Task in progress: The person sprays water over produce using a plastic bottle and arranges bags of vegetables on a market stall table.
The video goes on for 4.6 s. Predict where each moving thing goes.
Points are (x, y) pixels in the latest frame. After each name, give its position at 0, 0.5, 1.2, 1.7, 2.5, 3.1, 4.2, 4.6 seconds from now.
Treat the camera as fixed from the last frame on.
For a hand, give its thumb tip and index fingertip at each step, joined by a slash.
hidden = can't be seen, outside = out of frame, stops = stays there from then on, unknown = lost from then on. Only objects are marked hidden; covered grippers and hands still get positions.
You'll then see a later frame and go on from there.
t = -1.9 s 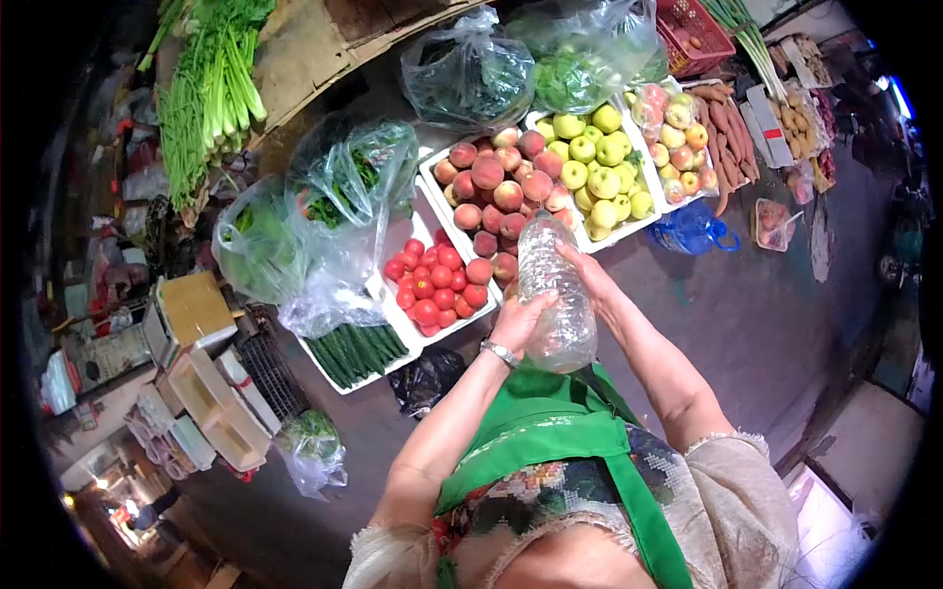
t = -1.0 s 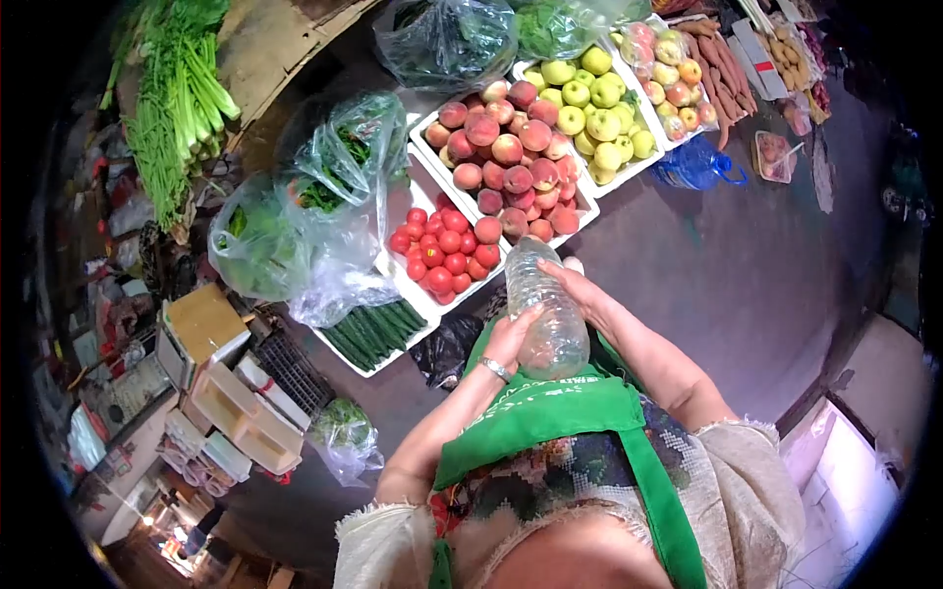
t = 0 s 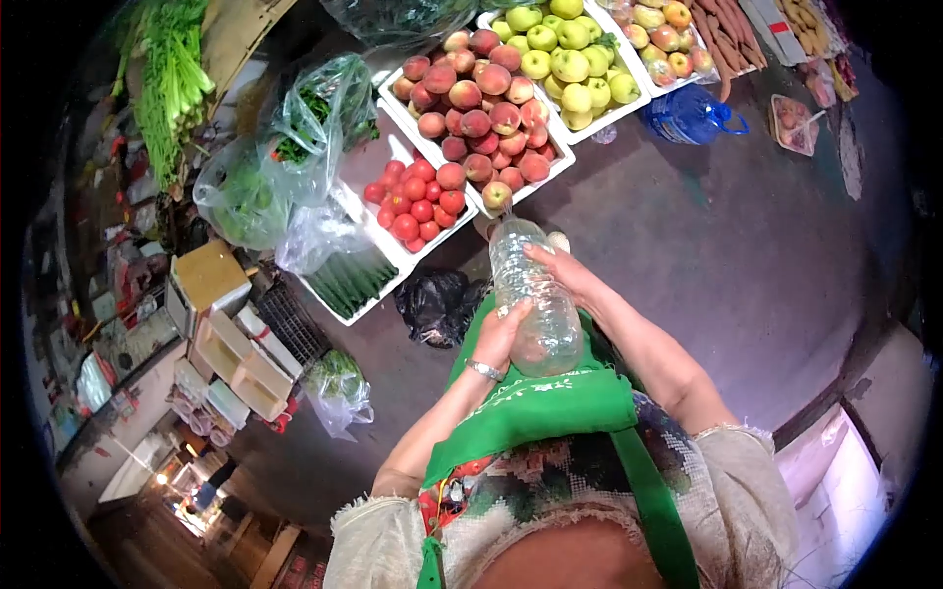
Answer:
clear plastic water bottle: (535, 297) (516, 290) (502, 261) (526, 248) (504, 263) (467, 230) (506, 197) (550, 216)
left hand: (525, 300)/(530, 300) (512, 309)/(517, 303) (492, 276)/(501, 276) (477, 211)/(502, 233) (465, 227)/(490, 232) (428, 193)/(447, 191) (480, 150)/(498, 154) (518, 167)/(535, 174)
right hand: (527, 246)/(516, 255) (501, 242)/(497, 238) (494, 209)/(495, 211) (514, 191)/(508, 199) (479, 213)/(482, 222) (430, 170)/(441, 180) (495, 124)/(490, 142) (543, 151)/(534, 165)

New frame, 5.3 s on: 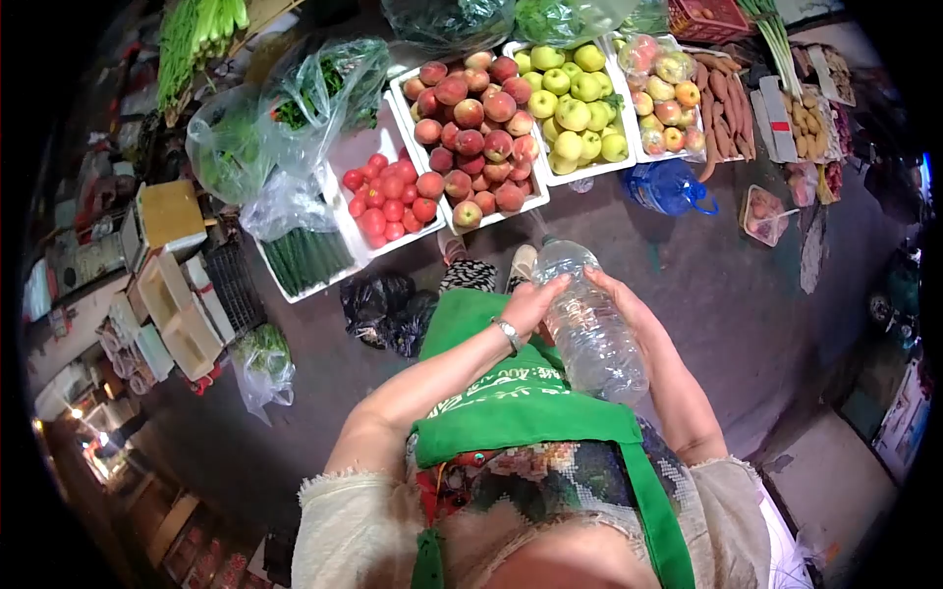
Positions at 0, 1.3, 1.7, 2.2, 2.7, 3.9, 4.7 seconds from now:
clear plastic water bottle: (589, 322) (560, 306) (522, 282) (488, 256) (473, 259) (442, 216) (512, 233)
left hand: (563, 278)/(566, 291) (525, 273)/(536, 276) (490, 249)/(502, 256) (469, 218)/(475, 233) (448, 213)/(454, 240) (429, 176)/(435, 192) (500, 205)/(504, 212)
right hand: (589, 269)/(575, 283) (545, 256)/(543, 259) (503, 230)/(517, 231) (489, 204)/(493, 211) (467, 199)/(470, 210) (445, 173)/(437, 186) (518, 189)/(508, 199)

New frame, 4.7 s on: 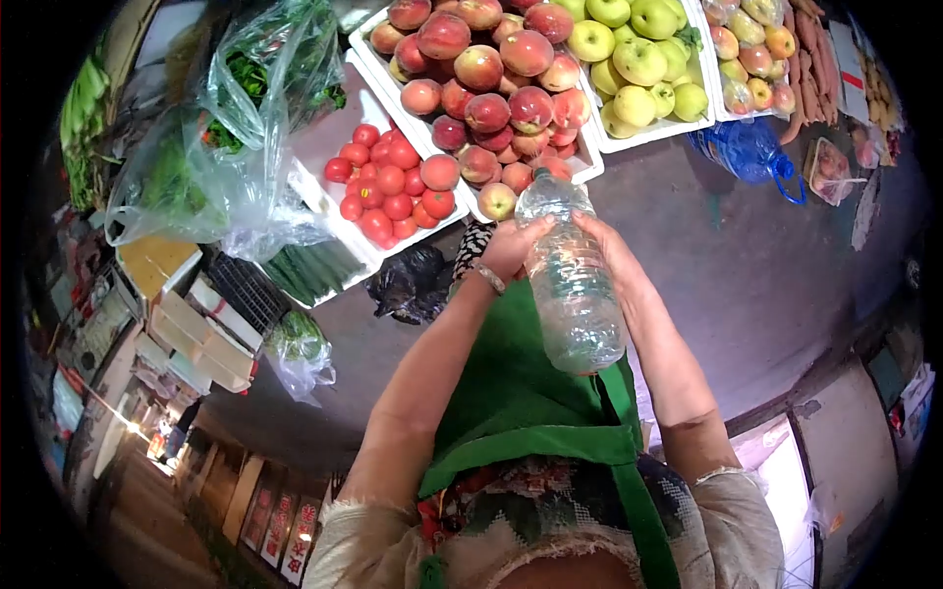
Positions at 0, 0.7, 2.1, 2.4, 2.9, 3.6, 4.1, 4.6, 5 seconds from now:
clear plastic water bottle: (569, 274) (598, 295) (665, 243) (659, 209) (640, 180) (645, 135) (622, 133) (452, 242) (383, 259)
left hand: (548, 225)/(552, 228) (574, 245)/(571, 265) (627, 209)/(631, 228) (615, 169)/(618, 183) (590, 137)/(589, 136) (596, 82)/(597, 90) (557, 89)/(566, 93) (430, 188)/(435, 196) (379, 204)/(392, 203)
right hand: (577, 215)/(561, 219) (597, 240)/(585, 251) (645, 192)/(636, 199) (643, 147)/(627, 153) (622, 117)/(601, 123) (631, 63)/(616, 78) (591, 64)/(576, 77) (463, 183)/(455, 189) (413, 208)/(405, 206)

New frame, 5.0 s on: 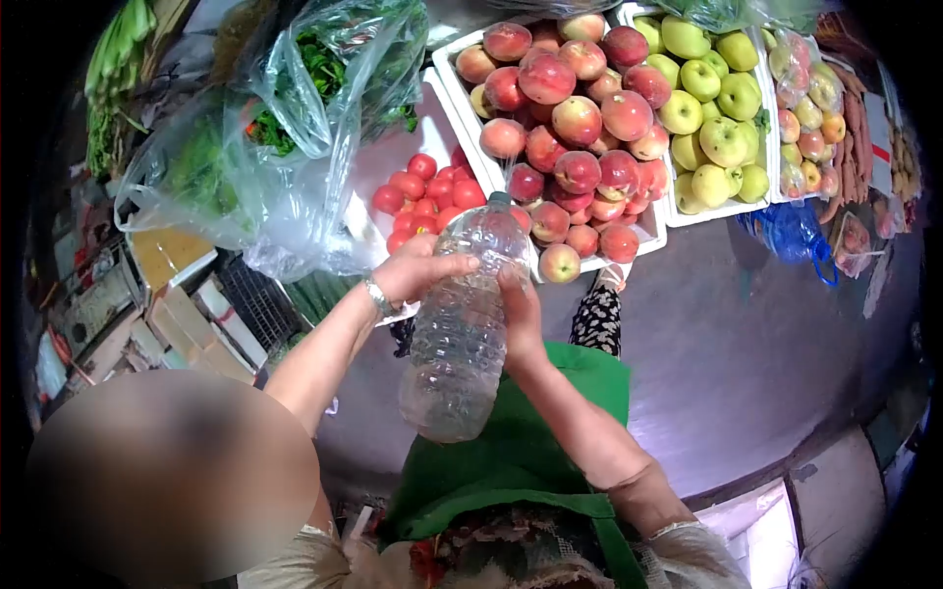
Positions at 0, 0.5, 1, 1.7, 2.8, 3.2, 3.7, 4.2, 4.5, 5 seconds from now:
clear plastic water bottle: (463, 321) (434, 326) (498, 378) (527, 391) (610, 415) (619, 385) (625, 321) (538, 317) (546, 353) (549, 304)
left hand: (474, 259)/(481, 258) (440, 268)/(451, 261) (516, 332)/(518, 333) (551, 351)/(539, 361) (619, 375)/(614, 365) (630, 334)/(624, 318) (655, 244)/(646, 233) (526, 241)/(532, 235) (539, 293)/(541, 278) (556, 232)/(559, 221)
right hand: (505, 270)/(490, 263) (477, 281)/(464, 273) (540, 344)/(532, 331) (561, 351)/(545, 346) (641, 367)/(625, 350) (657, 331)/(634, 313) (677, 251)/(650, 232) (572, 243)/(554, 229) (580, 293)/(566, 272) (600, 247)/(582, 225)

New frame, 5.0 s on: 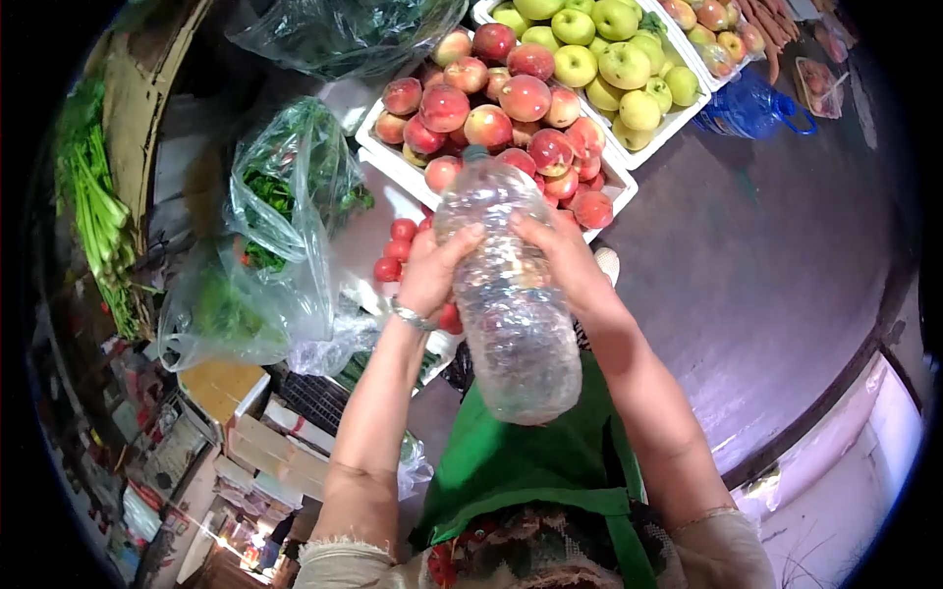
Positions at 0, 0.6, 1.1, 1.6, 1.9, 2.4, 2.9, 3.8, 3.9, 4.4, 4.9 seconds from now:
clear plastic water bottle: (507, 290) (558, 345) (579, 357) (629, 305) (678, 260) (728, 217) (723, 254) (683, 292) (682, 294) (710, 239) (720, 189)
left hand: (476, 230)/(484, 219) (542, 292)/(546, 283) (569, 305)/(572, 300) (601, 246)/(604, 237) (634, 209)/(638, 222) (674, 197)/(685, 206) (672, 240)/(685, 252) (641, 284)/(640, 287) (629, 286)/(639, 286) (703, 258)/(698, 259) (705, 209)/(703, 175)
right hand: (520, 222)/(508, 212) (572, 287)/(561, 277) (599, 299)/(583, 292) (637, 234)/(621, 228) (661, 189)/(643, 195) (689, 170)/(678, 175) (686, 210)/(677, 216) (641, 248)/(635, 254) (644, 251)/(638, 259) (721, 233)/(689, 201) (732, 201)/(720, 167)

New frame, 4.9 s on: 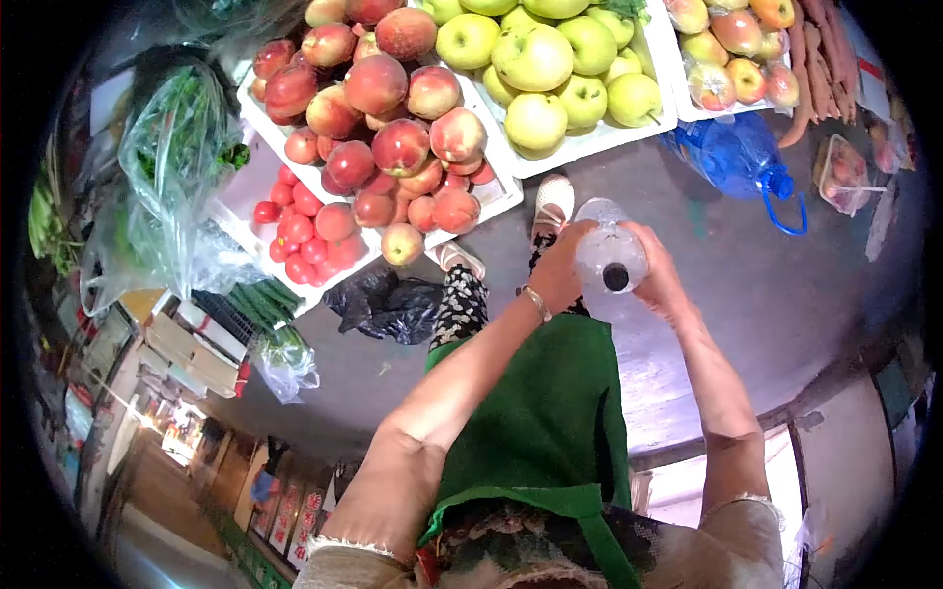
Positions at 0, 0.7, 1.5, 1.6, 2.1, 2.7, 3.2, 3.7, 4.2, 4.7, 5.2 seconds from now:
clear plastic water bottle: (609, 253) (583, 189) (691, 325) (680, 329) (660, 392) (625, 467) (540, 454) (536, 454) (554, 478) (594, 393) (580, 247)
left hand: (574, 269)/(592, 228) (581, 223)/(581, 178) (629, 376)/(655, 281) (637, 379)/(657, 300) (639, 398)/(643, 366) (596, 473)/(615, 442) (533, 451)/(548, 420) (530, 457)/(548, 437) (540, 480)/(558, 468) (568, 418)/(590, 364) (565, 292)/(569, 240)
right hand: (621, 271)/(622, 228) (583, 210)/(594, 164) (749, 325)/(735, 236) (746, 318)/(730, 236) (734, 361)/(722, 286) (690, 475)/(707, 394) (553, 466)/(567, 396) (548, 441)/(563, 387) (566, 457)/(590, 416) (587, 404)/(638, 347) (582, 260)/(605, 233)

